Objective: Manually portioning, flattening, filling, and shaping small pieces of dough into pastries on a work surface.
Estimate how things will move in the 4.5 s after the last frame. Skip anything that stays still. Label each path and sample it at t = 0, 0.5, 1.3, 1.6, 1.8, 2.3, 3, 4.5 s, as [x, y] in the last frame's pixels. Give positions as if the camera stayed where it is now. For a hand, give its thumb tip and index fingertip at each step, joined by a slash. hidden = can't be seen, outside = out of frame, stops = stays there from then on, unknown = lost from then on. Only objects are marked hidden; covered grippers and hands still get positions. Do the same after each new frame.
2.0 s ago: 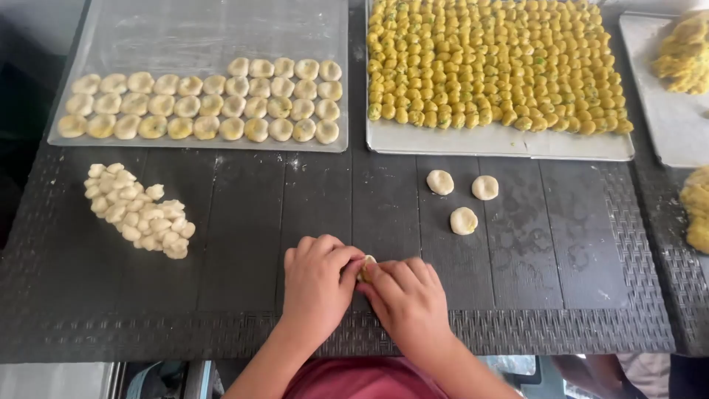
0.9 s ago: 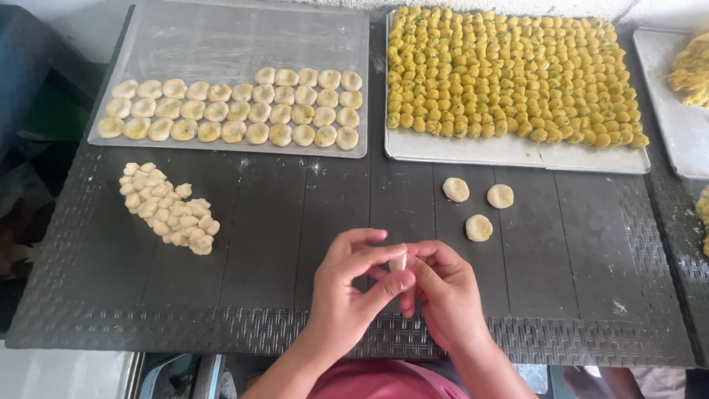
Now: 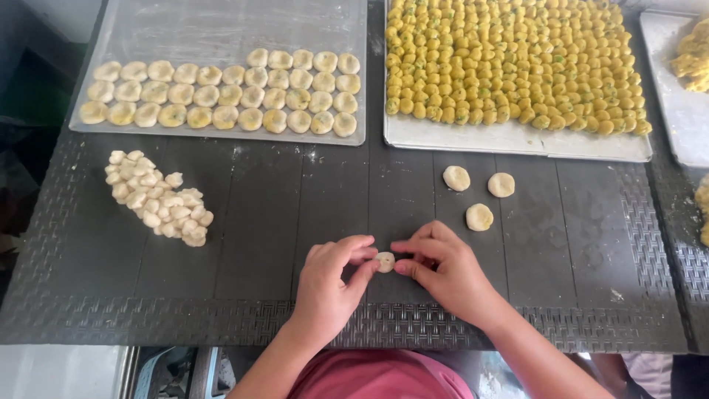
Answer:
filled dough pastry: [384, 262] [384, 263] [383, 275] [456, 164] [419, 178] stops
small dough piece: hidden hidden hidden hidden [183, 232] [360, 265] [372, 260] hidden
left hand: [378, 264]/[373, 243] [369, 269]/[381, 263] [202, 231]/[176, 228] [202, 231]/[172, 217] [178, 232]/[173, 222] [369, 279]/[357, 242] [364, 271]/[369, 258] [232, 228]/[241, 211]
right hand: [399, 266]/[392, 246] [385, 262]/[393, 232] [387, 276]/[389, 272] [454, 176]/[455, 180] [399, 230]/[408, 216] [372, 279]/[361, 248] [385, 263]/[372, 250] [393, 270]/[370, 256]

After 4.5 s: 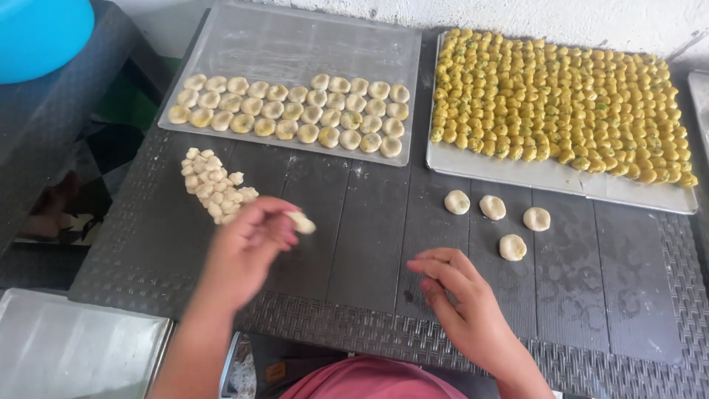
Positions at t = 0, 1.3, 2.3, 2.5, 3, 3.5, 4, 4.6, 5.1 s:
small dough piece: [299, 222] [382, 266] [332, 239] [329, 241] [394, 238] stops
small dough piece: hidden hidden hidden hidden [368, 268] [385, 281] [393, 311] [418, 285] [407, 278]
small dough piece: hidden hidden hidden hidden hidden hidden [236, 197] [367, 217] [368, 209]
left hand: [288, 226]/[297, 212] [376, 273]/[391, 257] [330, 243]/[334, 234] [325, 242]/[334, 225] [367, 274]/[370, 259] [371, 287]/[375, 279] [234, 202]/[239, 188] [359, 239]/[381, 233] [408, 323]/[408, 267]
right hand: [429, 283]/[408, 267] [398, 275]/[393, 261] [393, 291]/[397, 297] [399, 286]/[383, 294] [378, 279]/[374, 261] [383, 288]/[384, 282] [386, 320]/[376, 314] [434, 290]/[411, 280] [407, 320]/[414, 275]

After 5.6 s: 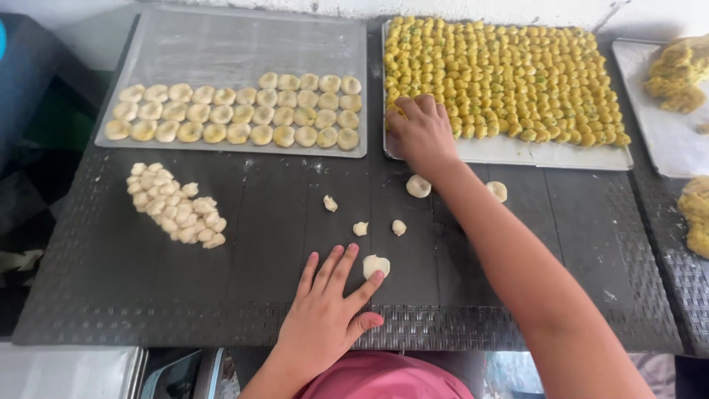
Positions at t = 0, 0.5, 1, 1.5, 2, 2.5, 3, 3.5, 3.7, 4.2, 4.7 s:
small dough piece: [360, 228] [360, 228] [360, 228] [360, 228] [360, 228] [360, 228] [360, 228] [364, 233] [365, 235] [395, 276] [395, 280]
small dough piece: [376, 267] [377, 274] [375, 274] [388, 272] [383, 265] [377, 276] [379, 282] [379, 284] [448, 208] [437, 215] [437, 215]
yellow filling ball: [388, 179] [389, 245] [379, 272] [385, 277] [384, 267] hidden hidden hidden hidden hidden hidden
left hand: [383, 319]/[385, 271] [373, 267]/[372, 269] [368, 280]/[368, 268] [378, 285]/[380, 254] [380, 269]/[379, 258] [377, 277]/[377, 274] [379, 297]/[372, 276] [362, 236]/[364, 226] [370, 241]/[371, 233] [404, 338]/[398, 267] [401, 330]/[401, 276]
right hand: [396, 130]/[391, 116] [385, 254]/[387, 229] [377, 275]/[374, 256] [396, 278]/[392, 258] [385, 283]/[375, 261] [383, 276]/[383, 257] [376, 281]/[381, 253] [382, 286]/[387, 275] [440, 220]/[447, 217] [389, 315]/[393, 275] [425, 149]/[429, 130]

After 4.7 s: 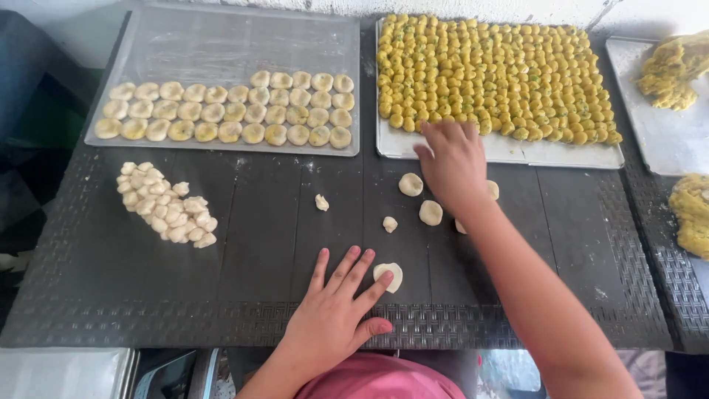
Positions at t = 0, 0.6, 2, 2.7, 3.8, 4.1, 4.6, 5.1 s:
small dough piece: [388, 277] [386, 277] [399, 274] [379, 272] [376, 281] [428, 250] [517, 218] [517, 218]
small dough piece: [321, 203] [321, 203] [321, 203] [321, 203] [324, 206] [332, 212] [388, 257] [392, 270]
yellow filling ball: [409, 125] [415, 131] [396, 275] hidden hidden hidden hidden hidden
left hand: [393, 327]/[393, 273] [390, 327]/[391, 282] [388, 293]/[389, 256] [376, 280]/[384, 275] [325, 209]/[327, 183] [337, 222]/[340, 197] [376, 281]/[389, 242] [401, 325]/[399, 269]
right hand: [419, 146]/[423, 127] [420, 138]/[422, 135] [404, 279]/[401, 261] [395, 275]/[386, 248] [371, 285]/[374, 265] [436, 257]/[431, 251] [390, 258]/[391, 252] [425, 244]/[412, 217]

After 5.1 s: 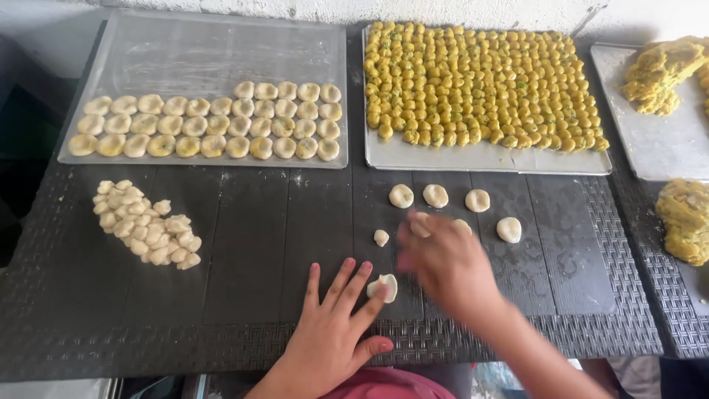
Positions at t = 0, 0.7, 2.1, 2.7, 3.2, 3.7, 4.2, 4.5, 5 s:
small dough piece: [381, 237] [381, 237] [381, 237] [381, 237] [381, 237] [381, 237] [387, 255] [388, 273] [386, 285]
small dough piece: [383, 288] [386, 293] [401, 286] [377, 289] [378, 293] [377, 299] [450, 272] [492, 256] [492, 256]
yellow filling ball: [385, 131] [405, 243] hidden hidden hidden hidden hidden hidden hidden
left hand: [394, 346]/[390, 288] [374, 286]/[379, 285] [421, 323]/[411, 271] [379, 287]/[373, 286] [364, 296]/[368, 275] [347, 264]/[360, 254] [389, 262]/[398, 246] [373, 291]/[383, 259] [388, 331]/[383, 277]
right hand: [417, 260]/[402, 233] [401, 251]/[406, 234] [409, 279]/[404, 273] [393, 302]/[387, 277] [373, 300]/[383, 264] [372, 297]/[382, 277] [484, 267]/[490, 258] [385, 275]/[387, 264] [398, 284]/[393, 250]

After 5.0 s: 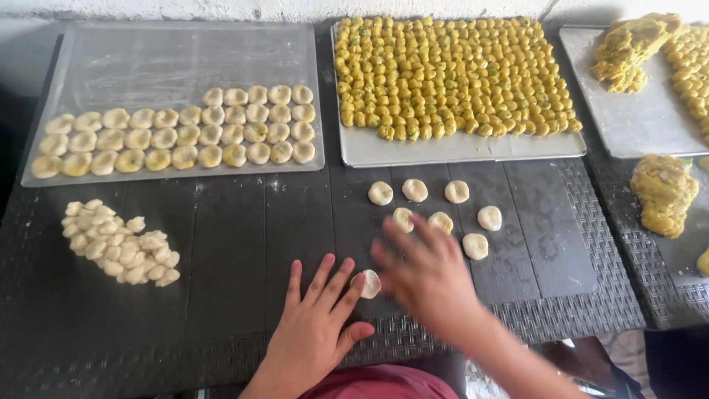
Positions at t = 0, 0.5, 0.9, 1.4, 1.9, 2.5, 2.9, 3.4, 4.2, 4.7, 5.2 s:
small dough piece: [368, 284] [360, 287] [367, 287] [362, 292] [367, 275] [349, 277] [355, 280] [353, 282] [340, 194] stops
small dough piece: hidden hidden hidden hidden hidden hidden hidden hidden [157, 249] [352, 263] [357, 277]
yellow filling ball: [385, 132] [384, 139] [383, 258] [363, 296] [367, 275] hidden hidden hidden hidden hidden hidden
left hand: [374, 330]/[365, 276] [369, 333]/[368, 287] [358, 281]/[360, 277] [358, 296]/[359, 275] [363, 294]/[360, 277] [349, 287]/[353, 280] [340, 280]/[343, 261] [331, 284]/[343, 261] [163, 252]/[155, 244] [328, 282]/[327, 258] [364, 321]/[355, 268]
right hand: [382, 281]/[374, 248] [383, 142]/[390, 132] [382, 269]/[378, 246] [370, 292]/[359, 280] [373, 282]/[369, 268] [367, 279]/[351, 262] [352, 271]/[356, 252] [357, 284]/[356, 250] [338, 234]/[339, 215] [352, 266]/[346, 257] [361, 309]/[358, 266]

